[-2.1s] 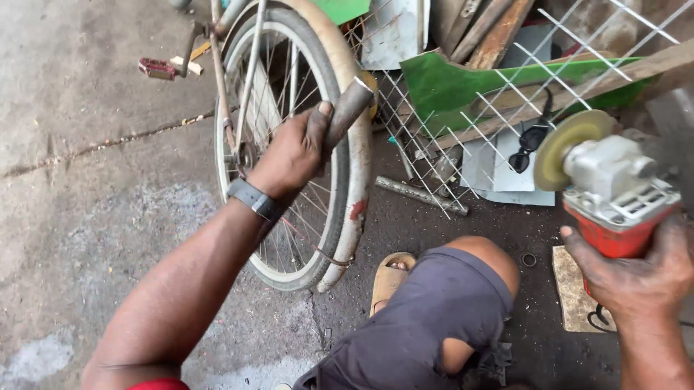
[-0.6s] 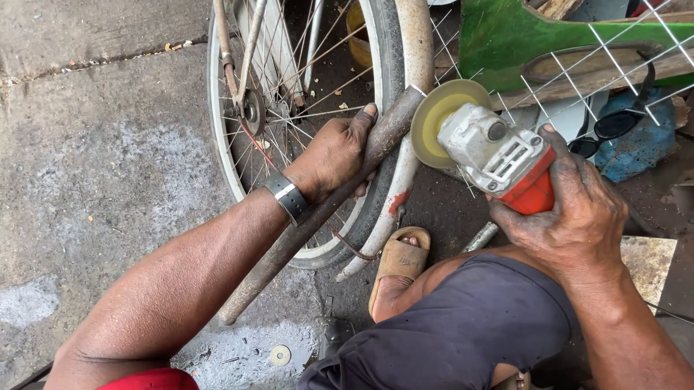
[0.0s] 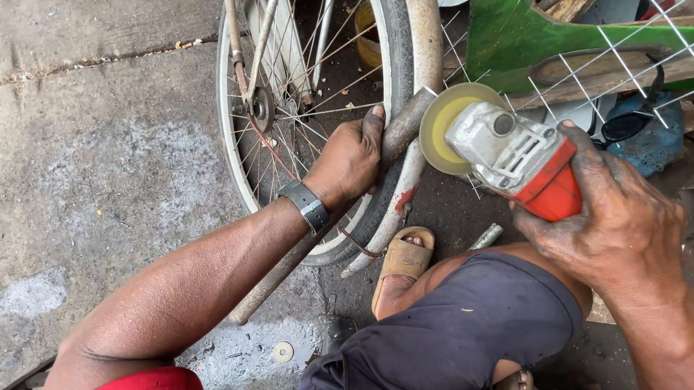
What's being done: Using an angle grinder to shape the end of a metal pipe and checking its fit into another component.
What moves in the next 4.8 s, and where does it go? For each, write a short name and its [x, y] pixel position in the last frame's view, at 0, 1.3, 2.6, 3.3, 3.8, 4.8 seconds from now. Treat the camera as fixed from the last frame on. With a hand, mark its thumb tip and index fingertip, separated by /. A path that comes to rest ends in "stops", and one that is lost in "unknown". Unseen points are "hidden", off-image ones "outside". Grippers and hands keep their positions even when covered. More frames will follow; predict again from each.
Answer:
red angle grinder: [515, 160] outside [513, 161] [518, 159] [528, 166] [545, 162]
long rusty metal pipe: [334, 208] [249, 94] [344, 192] [359, 169] [369, 170] [343, 187]
left hand: [380, 106]/[381, 159] [227, 15]/[218, 5] [393, 120]/[394, 146] [397, 136]/[381, 151] [403, 145]/[386, 148] [386, 119]/[388, 141]
right hand: [514, 220]/[566, 123] [644, 192]/[689, 158] [501, 202]/[562, 136] [514, 222]/[576, 138] [530, 227]/[588, 137] [530, 222]/[596, 149]

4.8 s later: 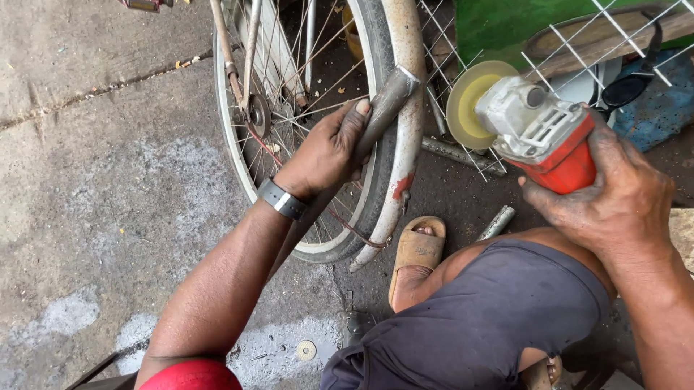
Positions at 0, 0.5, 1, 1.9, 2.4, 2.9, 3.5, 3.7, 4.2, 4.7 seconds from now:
red angle grinder: [534, 132] [483, 129] [485, 126] [503, 116] outside outside outside outside outside [558, 304]
long rusty metal pipe: [334, 179] [330, 175] [329, 177] [343, 154] hidden hidden outside outside outside outside
left hand: [366, 107]/[373, 129] [359, 100]/[364, 138] [358, 98]/[363, 138] [374, 123]/[369, 119] unknown
right hand: [526, 195]/[581, 112] [479, 175]/[528, 98] [487, 177]/[533, 100] [513, 187]/[556, 78] [657, 231]/outside outside outside outside outside [553, 288]/[549, 286]

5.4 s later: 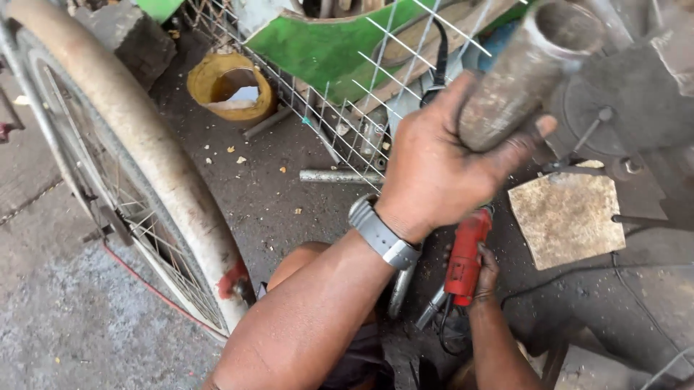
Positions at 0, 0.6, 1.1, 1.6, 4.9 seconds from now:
red angle grinder: [468, 249] [474, 213] [470, 224] [468, 237] [495, 259]
long rusty metal pipe: [493, 114] [474, 117] [483, 113] [501, 138] [663, 377]
galvanized silver pipe: [400, 290] [400, 290] [400, 290] [400, 290] [423, 217]
left hand: [545, 133]/[505, 121] [527, 132]/[499, 102] [538, 135]/[505, 139] [556, 165]/[517, 156] [430, 238]/[412, 204]
right hand: [479, 245]/[457, 233] [488, 208]/[455, 202] [484, 223]/[455, 211] [452, 244]/[460, 248] outside

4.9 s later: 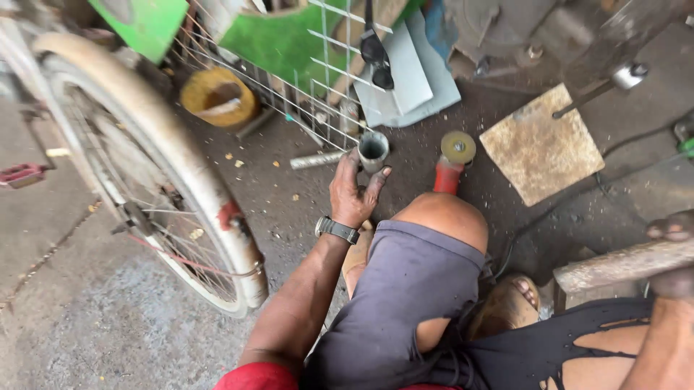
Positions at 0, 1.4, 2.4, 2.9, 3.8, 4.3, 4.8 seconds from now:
long rusty metal pipe: [634, 263] [627, 193] [458, 197] [459, 196] [446, 189] [443, 189] [435, 183]
galvanized silver pipe: [372, 152] [335, 78] [275, 60] [280, 56] [308, 36] [307, 32] [298, 25]
left hand: [386, 172]/[365, 147] [300, 47]/[319, 47] [241, 31]/[261, 37] [240, 24]/[252, 35] [327, 24]/[319, 26] [332, 26]/[306, 22] [342, 38]/[312, 27]
right hand: outside/[680, 237] [592, 224]/[594, 214] [503, 252]/[521, 225] [503, 255]/[517, 228] [487, 266]/[494, 274] [479, 263]/[496, 247] [468, 251]/[486, 232]

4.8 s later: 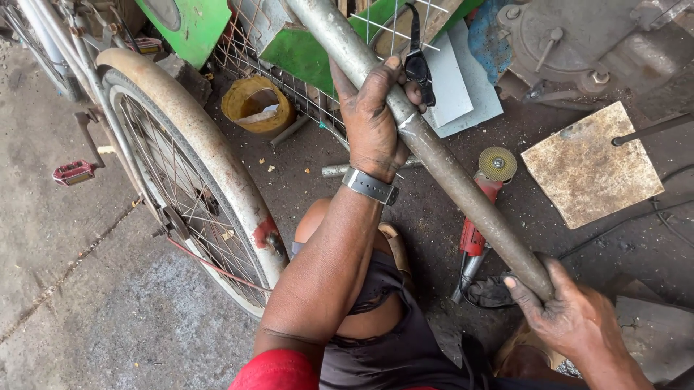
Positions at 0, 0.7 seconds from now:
galvanized silver pipe: [349, 52] [335, 53]
left hand: [394, 66]/[363, 51] [381, 69]/[354, 47]
right hand: [512, 286]/[532, 266] [514, 296]/[519, 284]

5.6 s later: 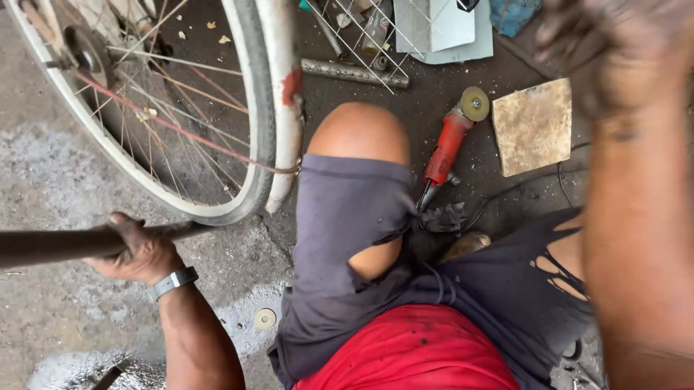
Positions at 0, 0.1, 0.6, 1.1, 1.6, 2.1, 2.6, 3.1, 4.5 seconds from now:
long rusty metal pipe: [54, 246] [55, 252] [54, 261] [14, 274] outside [3, 216] [99, 75] [168, 125] [159, 169]
T-shaped steel tool: [430, 195] [430, 195] [430, 195] [458, 178] [469, 146] [387, 125] hidden hidden hidden
left hand: [112, 216]/[106, 235] [105, 221]/[102, 235] [106, 227]/[92, 235] [99, 234]/[88, 241] [130, 230]/[88, 228] [143, 227]/[92, 224] [188, 214]/[155, 210] [198, 215]/[181, 219] [201, 224]/[188, 231]
right hand: outside/[562, 3] [533, 93]/[523, 69] [412, 192]/[421, 203] [438, 195]/[441, 195] [447, 153]/[466, 145] [389, 134]/[394, 130] outside outside outside

